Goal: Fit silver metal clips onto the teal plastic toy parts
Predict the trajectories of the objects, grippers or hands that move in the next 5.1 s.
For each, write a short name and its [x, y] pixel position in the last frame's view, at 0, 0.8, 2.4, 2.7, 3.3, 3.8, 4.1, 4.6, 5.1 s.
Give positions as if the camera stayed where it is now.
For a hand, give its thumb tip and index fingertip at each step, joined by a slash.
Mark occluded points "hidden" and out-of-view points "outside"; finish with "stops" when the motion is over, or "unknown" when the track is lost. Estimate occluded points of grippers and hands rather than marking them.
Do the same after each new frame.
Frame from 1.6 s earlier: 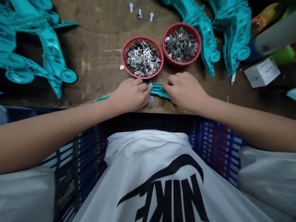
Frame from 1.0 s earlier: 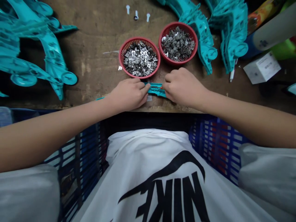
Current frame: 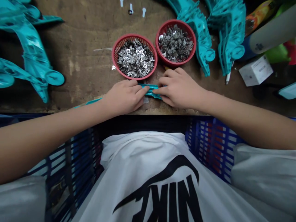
teal plastic toy part: [144, 90] [142, 91] [194, 3] [195, 11] [189, 5] stops
teal plastic toy part: hidden hidden hidden outside hidden hidden [80, 75] [127, 89] [130, 95]
left hand: [141, 96]/[147, 90] [141, 97]/[148, 89] outside outside unknown
right hand: [159, 95]/[154, 94] [161, 95]/[155, 93] [200, 44]/[210, 28] [198, 37]/[217, 16] [198, 37]/[204, 21] [196, 39]/[196, 27] [196, 36]/[194, 24] [179, 52]/[171, 52] [173, 57]/[169, 60]

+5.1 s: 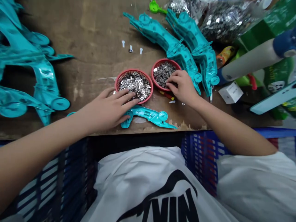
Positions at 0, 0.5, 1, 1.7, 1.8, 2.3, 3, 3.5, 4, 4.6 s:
left hand: [128, 115]/[140, 103] [131, 123]/[140, 127] [132, 134]/[144, 127] [132, 108]/[136, 99] [133, 110]/[136, 100] [134, 110]/[137, 98] stops
right hand: [166, 82]/[162, 84] [166, 74]/[173, 76] [167, 80]/[172, 77] [169, 81]/[166, 81] [167, 82]/[166, 83] [166, 83]/[167, 84] [166, 80]/[164, 80] [164, 78]/[165, 80] [167, 80]/[159, 79] [171, 75]/[166, 75]

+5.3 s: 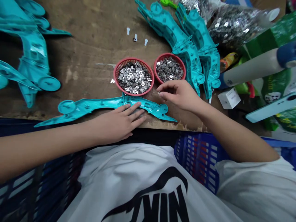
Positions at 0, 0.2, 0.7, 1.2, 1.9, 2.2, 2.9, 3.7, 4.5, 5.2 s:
teal plastic toy part: [125, 102] [126, 102] [131, 107] [130, 108] [128, 108] [129, 108] [129, 108] [126, 104] [128, 102] [127, 101]
silver metal clip: [159, 93] [156, 102] [153, 101] hidden hidden hidden hidden hidden hidden hidden
silver metal clip: hidden hidden hidden hidden [129, 79] [131, 82] [141, 104] [153, 100] [145, 108] [145, 110]
left hand: [131, 131]/[145, 119] [136, 128]/[148, 116] [133, 99]/[139, 97] [133, 94]/[134, 99] [123, 81]/[129, 81] [130, 84]/[130, 81] [143, 106]/[138, 103] [130, 126]/[138, 121] [133, 126]/[145, 117] [132, 124]/[145, 117]
right hand: [158, 95]/[154, 94] [155, 103]/[150, 104] [155, 101]/[149, 101] [152, 102]/[146, 102] [153, 106]/[150, 108] [151, 100]/[148, 96] [141, 106]/[139, 106] [151, 102]/[150, 101] [145, 109]/[144, 112] [146, 110]/[142, 111]

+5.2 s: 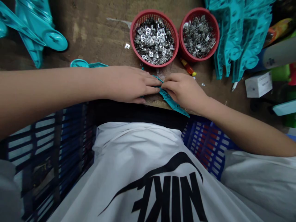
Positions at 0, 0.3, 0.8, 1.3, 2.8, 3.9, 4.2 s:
teal plastic toy part: [141, 75] [141, 80] [144, 88] [145, 89] [142, 90] stops
small red and yellow screwdriver: [187, 67] [188, 66] [186, 86] [174, 92] [190, 65] stops
left hand: [144, 102]/[159, 96] [150, 96]/[151, 94] [151, 89]/[149, 89] [152, 93]/[159, 89] [153, 92]/[158, 89] [149, 95]/[155, 90] [148, 95]/[154, 92]
right hand: [162, 88]/[157, 89] [185, 75]/[187, 74] [184, 93]/[193, 91] [178, 96]/[182, 96] [170, 93]/[167, 94] [168, 100]/[166, 89] [170, 100]/[165, 96]

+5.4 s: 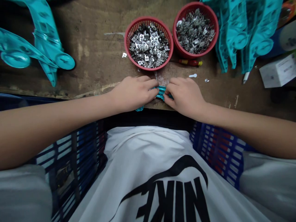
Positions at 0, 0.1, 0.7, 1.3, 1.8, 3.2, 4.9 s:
teal plastic toy part: [143, 95] [143, 95] [143, 95] [144, 95] [144, 95] [145, 95] outside
left hand: [153, 95]/[155, 96] [153, 95]/[155, 96] [152, 96]/[153, 94] [153, 96]/[152, 93] [152, 96]/[153, 93] [152, 95]/[155, 93] [143, 78]/[141, 82]
right hand: [166, 92]/[165, 93] [166, 92]/[166, 93] [169, 95]/[170, 98] [172, 92]/[171, 95] [165, 93]/[166, 95] [167, 97]/[172, 92] outside

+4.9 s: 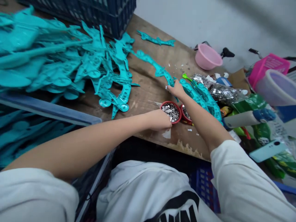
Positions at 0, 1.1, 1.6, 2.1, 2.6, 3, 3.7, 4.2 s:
teal plastic toy part: [160, 71] [160, 82] stops
teal plastic toy part: [121, 55] hidden [156, 23] [185, 72] [158, 138] [153, 132] [161, 129] [161, 129]

